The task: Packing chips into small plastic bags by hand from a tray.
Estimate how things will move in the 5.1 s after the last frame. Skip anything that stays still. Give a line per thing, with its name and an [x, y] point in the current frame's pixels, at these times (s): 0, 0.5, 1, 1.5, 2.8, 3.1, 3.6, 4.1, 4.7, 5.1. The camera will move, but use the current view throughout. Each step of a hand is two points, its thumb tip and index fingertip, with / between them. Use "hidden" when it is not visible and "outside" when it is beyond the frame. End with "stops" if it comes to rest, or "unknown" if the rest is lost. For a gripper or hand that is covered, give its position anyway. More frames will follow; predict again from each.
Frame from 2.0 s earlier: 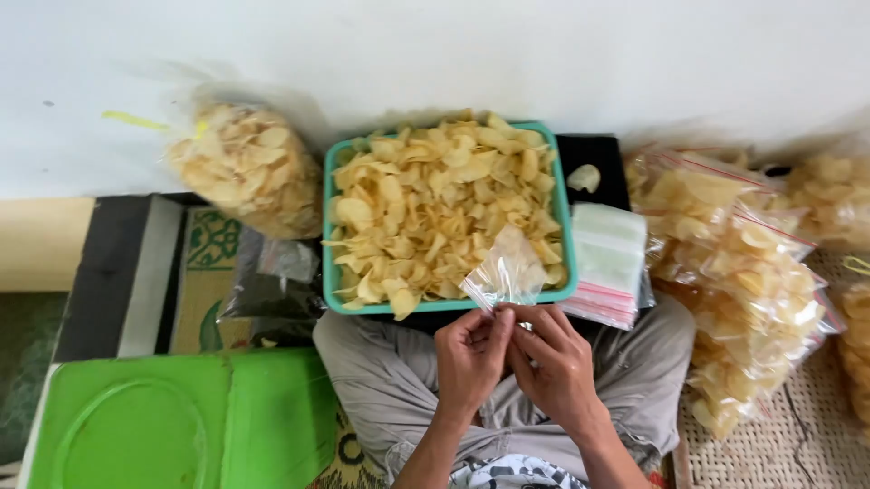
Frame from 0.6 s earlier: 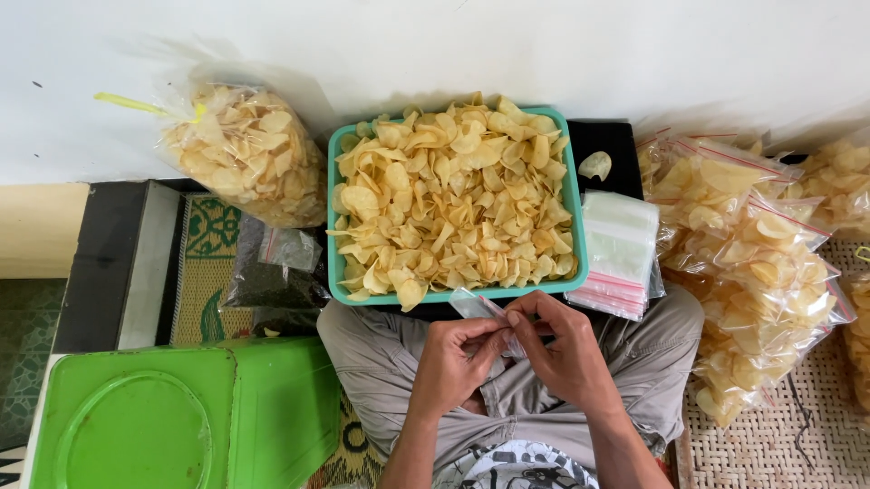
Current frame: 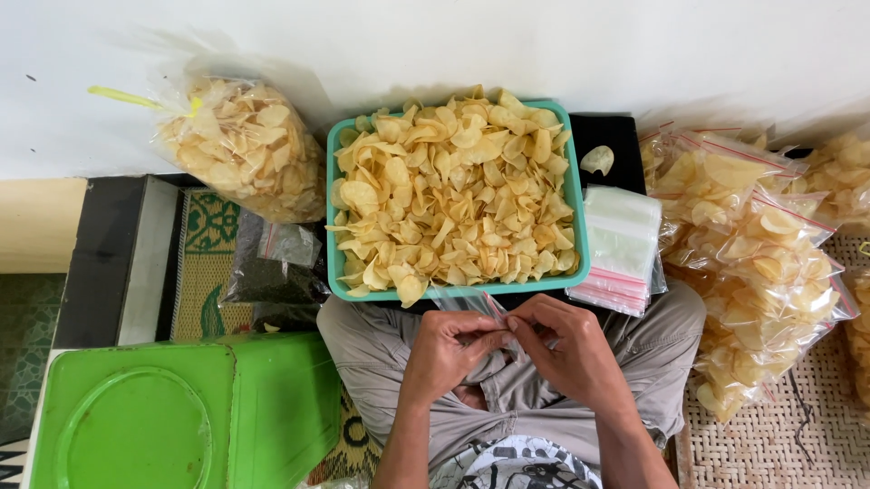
small clear zip bag: [476, 307] [499, 307] [495, 304] [495, 307] [400, 252] [412, 255] [421, 254] stops
yellow chip: hidden hidden hidden hidden [415, 226] [425, 244] hidden hidden hidden hidden
yellow chip: hidden hidden hidden hidden hidden hidden hidden hidden [447, 209] [443, 252]
left hand: [509, 341]/[510, 329] [492, 321]/[492, 328] [485, 316]/[478, 316] [481, 326]/[489, 316] [396, 262]/[377, 244] [404, 265]/[399, 253] [419, 264]/[416, 256] [409, 259]/[406, 251] [414, 260]/[409, 253] [429, 267]/[424, 257]
right hand: [513, 329]/[510, 329] [531, 306]/[539, 311] [523, 312]/[512, 308] [526, 311]/[521, 304] [432, 216]/[436, 213] [431, 270]/[433, 266] [440, 264]/[445, 259] [437, 179]/[450, 176] [461, 227]/[472, 234] [448, 276]/[458, 276]

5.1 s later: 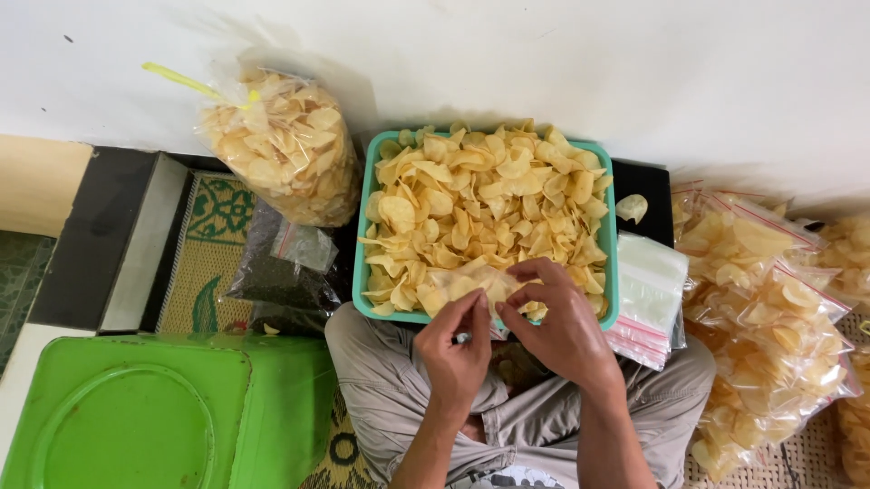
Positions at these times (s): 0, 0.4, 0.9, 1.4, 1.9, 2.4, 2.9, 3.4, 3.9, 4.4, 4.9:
small clear zip bag: [481, 291] [479, 290] [462, 301] [465, 299] [481, 304] [467, 288] [455, 301] [446, 302] [476, 302] [481, 296] [466, 310]
yellow chip: hidden hidden hidden [489, 258] [492, 301] hidden hidden hidden hidden hidden hidden
left hand: [486, 302]/[483, 291] [488, 307]/[487, 296] [446, 298]/[442, 290] [449, 300]/[445, 291] [461, 301]/[459, 295] [463, 304]/[463, 296] [436, 298]/[433, 290] [429, 298]/[425, 289] [456, 300]/[452, 293] [492, 315]/[492, 305] [448, 310]/[443, 301]
right hand: [500, 312]/[509, 314] [499, 306]/[510, 303] [476, 253]/[471, 243] [472, 257]/[471, 250] [501, 307]/[510, 303] [478, 311]/[480, 301] [459, 224]/[461, 215] [448, 227]/[455, 223] [525, 294]/[532, 292] [501, 320]/[499, 303] [493, 303]/[491, 294]

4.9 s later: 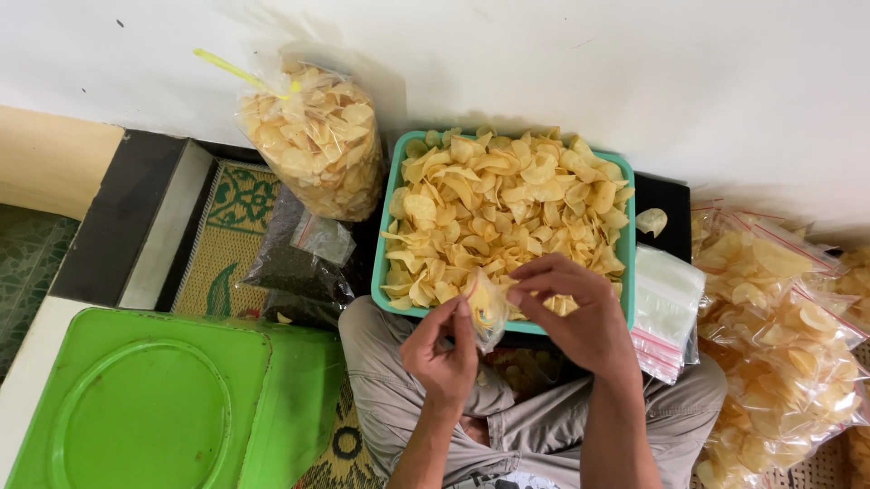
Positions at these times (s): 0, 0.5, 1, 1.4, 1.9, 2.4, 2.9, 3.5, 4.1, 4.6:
small clear zip bag: [485, 307] [466, 306] [496, 304] [508, 307] [464, 301] [461, 300] [500, 299] [518, 300] [462, 294] [437, 290]
left hand: [468, 306]/[463, 296] [447, 301]/[446, 293] [476, 301]/[475, 292] [496, 304]/[494, 297] [444, 298]/[441, 288] [440, 299]/[437, 288] [482, 296]/[480, 286] [528, 316]/[529, 305] [443, 298]/[438, 285] [409, 293]/[407, 284]
right hand: [513, 301]/[512, 292] [487, 267]/[486, 261] [539, 298]/[543, 291] [523, 314]/[515, 305] [547, 280]/[541, 265] [501, 278]/[498, 263] [540, 281]/[551, 276] [536, 318]/[543, 303] [522, 281]/[525, 269] [470, 269]/[481, 273]

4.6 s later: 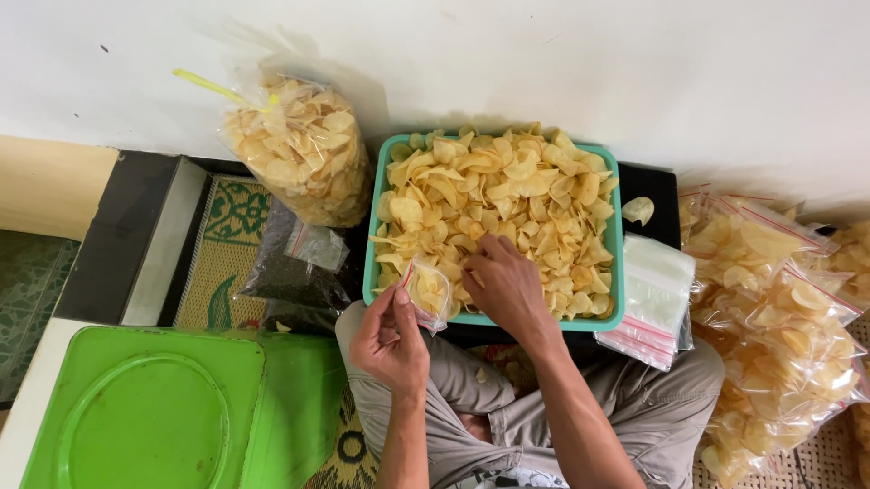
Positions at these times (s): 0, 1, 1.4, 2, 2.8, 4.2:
small clear zip bag: [427, 292] [495, 288] [502, 294] [495, 288] [496, 299] [404, 297]
yellow chip: hidden [541, 271] [523, 292] [508, 288] hidden hidden
left hand: [399, 296]/[396, 288] [479, 282]/[478, 274] [500, 298]/[497, 291] [496, 298]/[495, 287] [510, 293]/[511, 279] [372, 289]/[376, 276]
right hand: [462, 270]/[473, 273] [566, 279]/[573, 288] [548, 300]/[561, 309] [516, 308]/[519, 303] [512, 296]/[516, 298] [439, 291]/[449, 292]

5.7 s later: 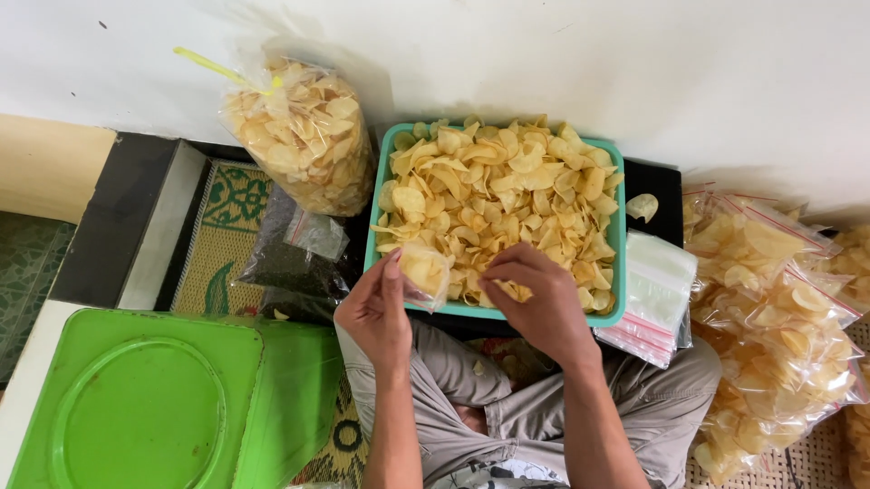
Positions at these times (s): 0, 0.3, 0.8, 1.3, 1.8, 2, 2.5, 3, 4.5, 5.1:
small clear zip bag: [423, 274] [404, 284] [399, 287] [405, 289] [413, 287] [444, 281] [478, 270] [475, 272] [453, 269] [471, 270]
yellow chip: hidden hidden hidden hidden hidden [505, 258] [492, 250] [475, 266] hidden hidden
left hand: [394, 268]/[400, 253] [373, 276]/[376, 262] [366, 281]/[371, 266] [376, 280]/[379, 265] [384, 277]/[388, 264] [417, 270]/[422, 254] [468, 260]/[467, 242] [453, 260]/[461, 246] [434, 262]/[435, 245] [458, 267]/[453, 249]
right hand: [483, 279]/[479, 278] [443, 289]/[449, 294] [458, 282]/[460, 268] [455, 275]/[456, 272] [462, 273]/[465, 267] [484, 259]/[491, 255] [499, 250]/[506, 246] [484, 262]/[485, 259] [506, 243]/[500, 233] [527, 258]/[535, 257]

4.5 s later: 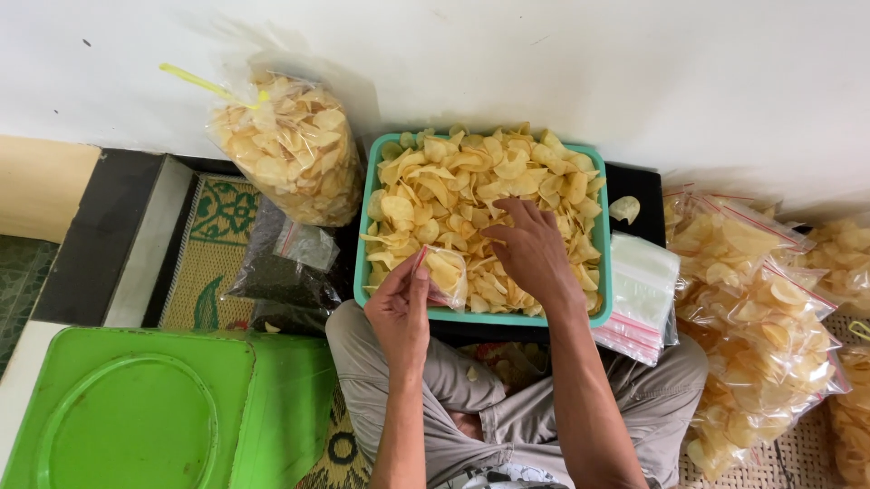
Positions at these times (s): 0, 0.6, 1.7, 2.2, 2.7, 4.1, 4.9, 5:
small clear zip bag: [443, 274] [460, 276] [457, 277] [474, 283] [477, 283] [492, 287] stops
yellow chip: hidden hidden hidden hidden [524, 275] [493, 281] hidden hidden
left hand: [424, 269]/[424, 252] [447, 272]/[443, 255] [433, 274]/[437, 255] [454, 276]/[457, 260] [457, 277]/[461, 261] [472, 284]/[472, 268] [470, 280]/[472, 266] [467, 279]/[469, 265]
right hand: [495, 248]/[488, 239] [515, 262]/[523, 260] [553, 260]/[552, 249] [512, 277]/[511, 267] [522, 285]/[529, 273] [502, 298]/[505, 296] [536, 246]/[534, 227] [539, 247]/[538, 235]

